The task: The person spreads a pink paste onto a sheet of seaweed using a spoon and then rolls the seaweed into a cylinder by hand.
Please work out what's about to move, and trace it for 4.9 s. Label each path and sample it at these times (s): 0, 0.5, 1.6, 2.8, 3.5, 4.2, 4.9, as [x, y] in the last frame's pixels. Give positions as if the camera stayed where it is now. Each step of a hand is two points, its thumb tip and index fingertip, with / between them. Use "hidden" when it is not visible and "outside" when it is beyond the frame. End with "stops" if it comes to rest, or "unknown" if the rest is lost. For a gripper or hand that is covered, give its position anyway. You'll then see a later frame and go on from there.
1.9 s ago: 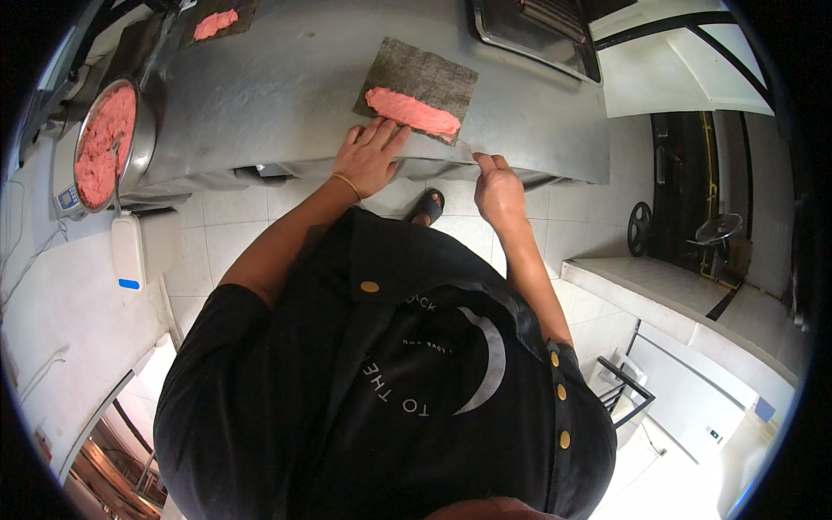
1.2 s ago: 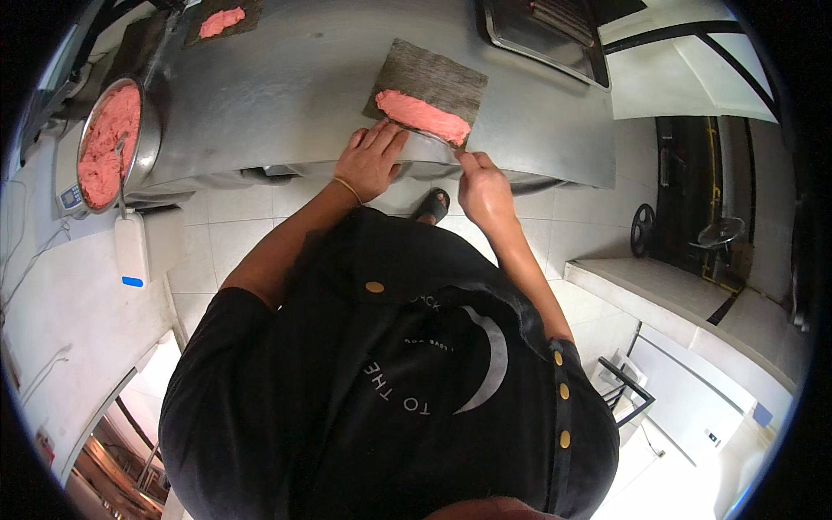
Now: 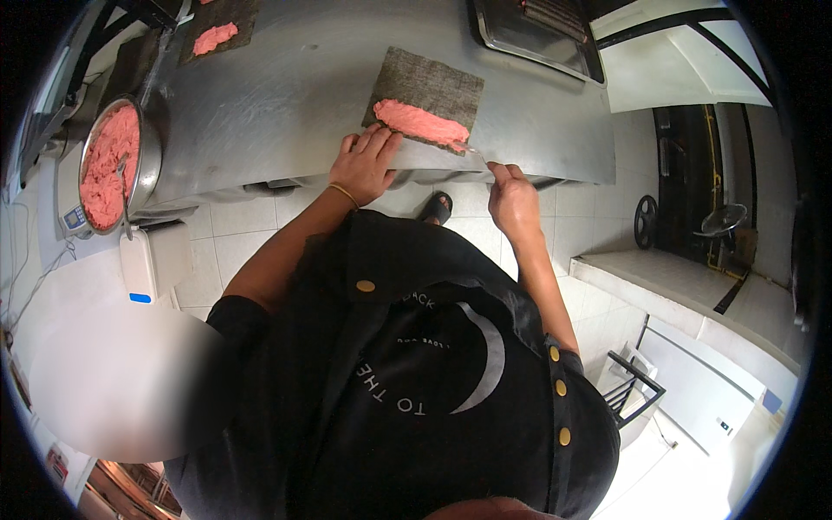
metal spoon: [477, 156] [489, 145] [467, 126] [457, 119] [471, 114] [467, 123] [468, 109]
left hand: [391, 171]/[397, 134] [395, 174]/[396, 136] [398, 151]/[386, 137] stops
right hand: [499, 184]/[493, 165] [509, 161]/[498, 147] [486, 113]/[477, 113] [467, 102]/[458, 105] [489, 101]/[479, 102] [482, 105]/[470, 106] [488, 101]/[476, 103]

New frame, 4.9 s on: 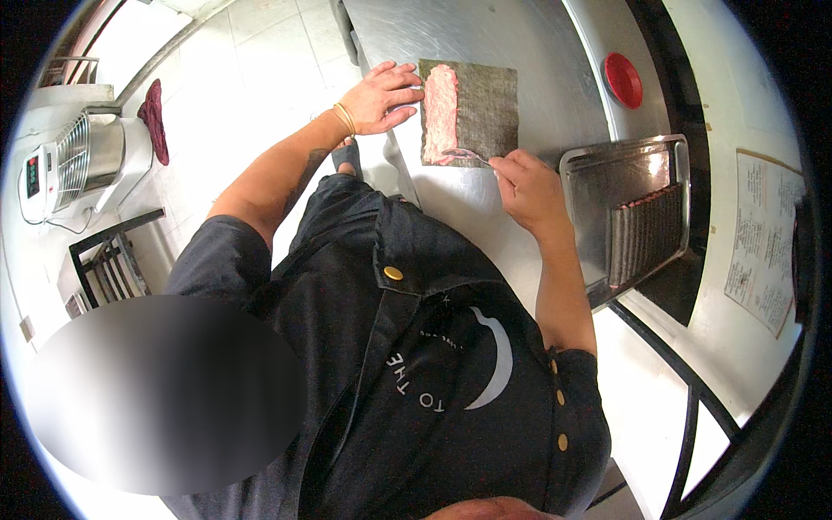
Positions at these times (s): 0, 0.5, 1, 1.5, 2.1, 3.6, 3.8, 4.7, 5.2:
metal spoon: [480, 159] [479, 162] [464, 134] [474, 165] [459, 116] [470, 75] [465, 85] [464, 118] [464, 127]
right hand: [497, 176]/[490, 166] [504, 172]/[501, 162] [480, 140]/[486, 143] [490, 159]/[491, 160] [477, 122]/[475, 117] [495, 83]/[484, 77] [491, 81]/[481, 77] [493, 112]/[481, 109] [494, 120]/[480, 116]

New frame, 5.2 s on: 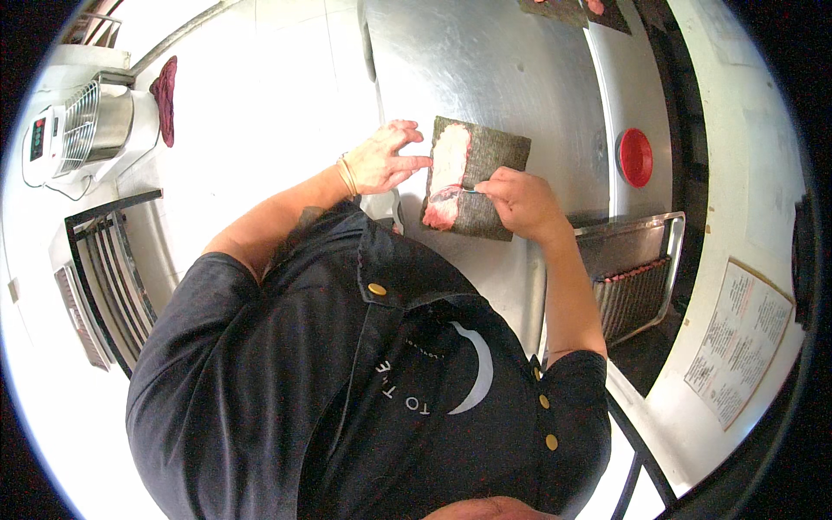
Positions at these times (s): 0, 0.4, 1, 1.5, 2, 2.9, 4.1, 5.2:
metal spoon: [467, 190] [478, 167] [527, 155] [422, 233] [452, 192] [439, 164] [513, 256] [458, 166]
seaweed sheet with pink paste: [474, 178] [474, 178] [474, 178] [474, 178] [474, 178] [474, 178] [479, 183] [441, 76]
left hand: [410, 168]/[430, 164] [410, 169]/[429, 163] [436, 123]/[454, 121] [475, 125]/[485, 144] [475, 127]/[488, 151] [475, 129]/[487, 153] [512, 157]/[524, 150] [389, 49]/[401, 41]
right hand: [497, 189]/[484, 181] [504, 172]/[493, 166] [533, 181]/[536, 163] [395, 246]/[417, 245] [426, 204]/[447, 200] [412, 188]/[435, 183] [496, 225]/[485, 246] [445, 181]/[460, 174]

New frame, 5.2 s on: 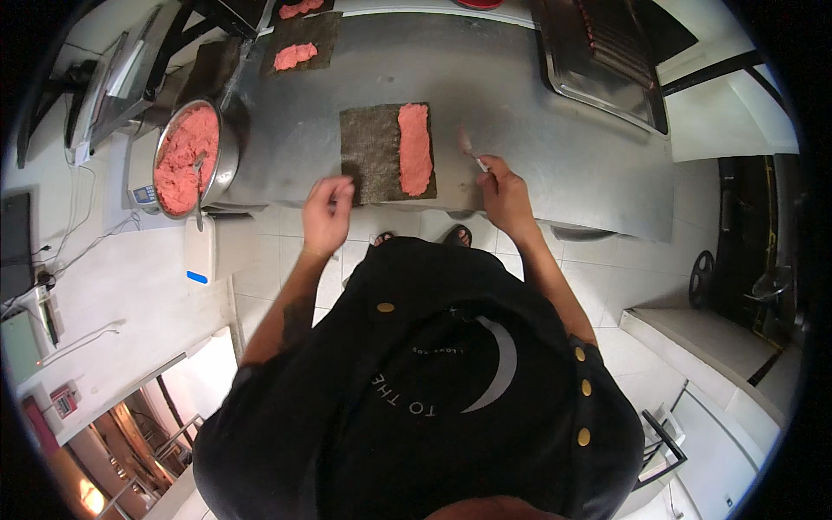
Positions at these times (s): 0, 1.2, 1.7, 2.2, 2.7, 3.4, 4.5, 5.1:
metal spoon: [476, 157] [424, 212] [419, 200] [418, 160] [443, 174] [460, 147] [451, 144] [433, 145]
left hand: [353, 190]/[348, 178] [391, 182]/[388, 133] [394, 183]/[391, 133] [394, 183]/[391, 133] [395, 181]/[392, 133] [388, 170]/[376, 130] stops
right hand: [486, 172]/[483, 157] [419, 243]/[426, 219] [411, 247]/[421, 212] [412, 200]/[421, 164] [453, 199]/[452, 175] [472, 163]/[462, 149] [459, 140]/[456, 137] [454, 143]/[449, 138]

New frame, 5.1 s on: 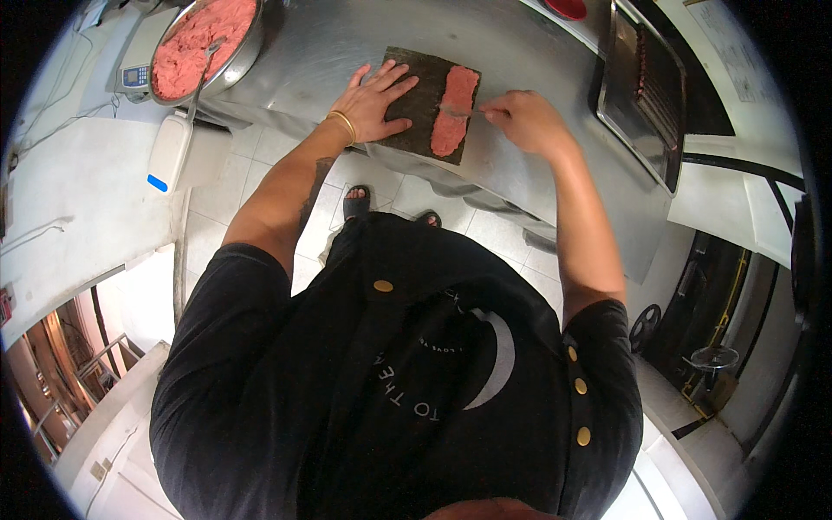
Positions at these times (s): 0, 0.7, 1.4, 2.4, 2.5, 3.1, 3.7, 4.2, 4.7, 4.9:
metal spoon: [471, 113] [473, 134] [478, 144] [468, 140] [468, 150] [463, 166] [478, 160] [495, 166] [493, 176] [477, 171]
right hand: [494, 119]/[488, 113] [494, 139]/[491, 139] [496, 143]/[490, 138] [488, 145]/[479, 137] [489, 157]/[481, 150] [480, 176]/[474, 165] [499, 171]/[489, 162] [512, 184]/[504, 173] [505, 199]/[499, 182] [498, 195]/[493, 179]

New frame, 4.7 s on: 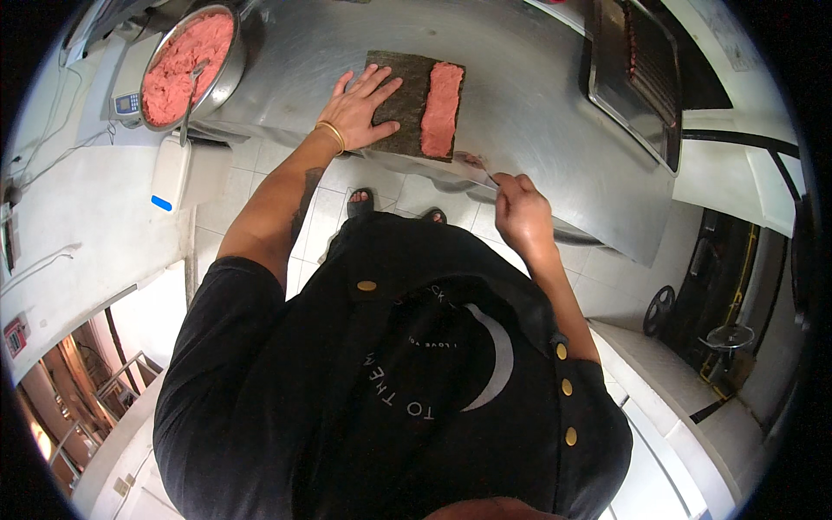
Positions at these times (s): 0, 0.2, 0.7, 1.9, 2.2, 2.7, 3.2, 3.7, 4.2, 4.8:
metal spoon: [486, 170] [469, 166] [491, 167] [461, 129] [499, 150] [421, 172] [434, 144] [441, 164] [464, 163] [477, 118]
right hand: [500, 192]/[493, 176] [492, 189]/[486, 173] [499, 173]/[497, 166] [483, 131]/[482, 129] [502, 177]/[498, 172] [404, 211]/[422, 184] [419, 173]/[438, 150] [438, 191]/[446, 174] [470, 187]/[474, 172] [488, 131]/[481, 124]

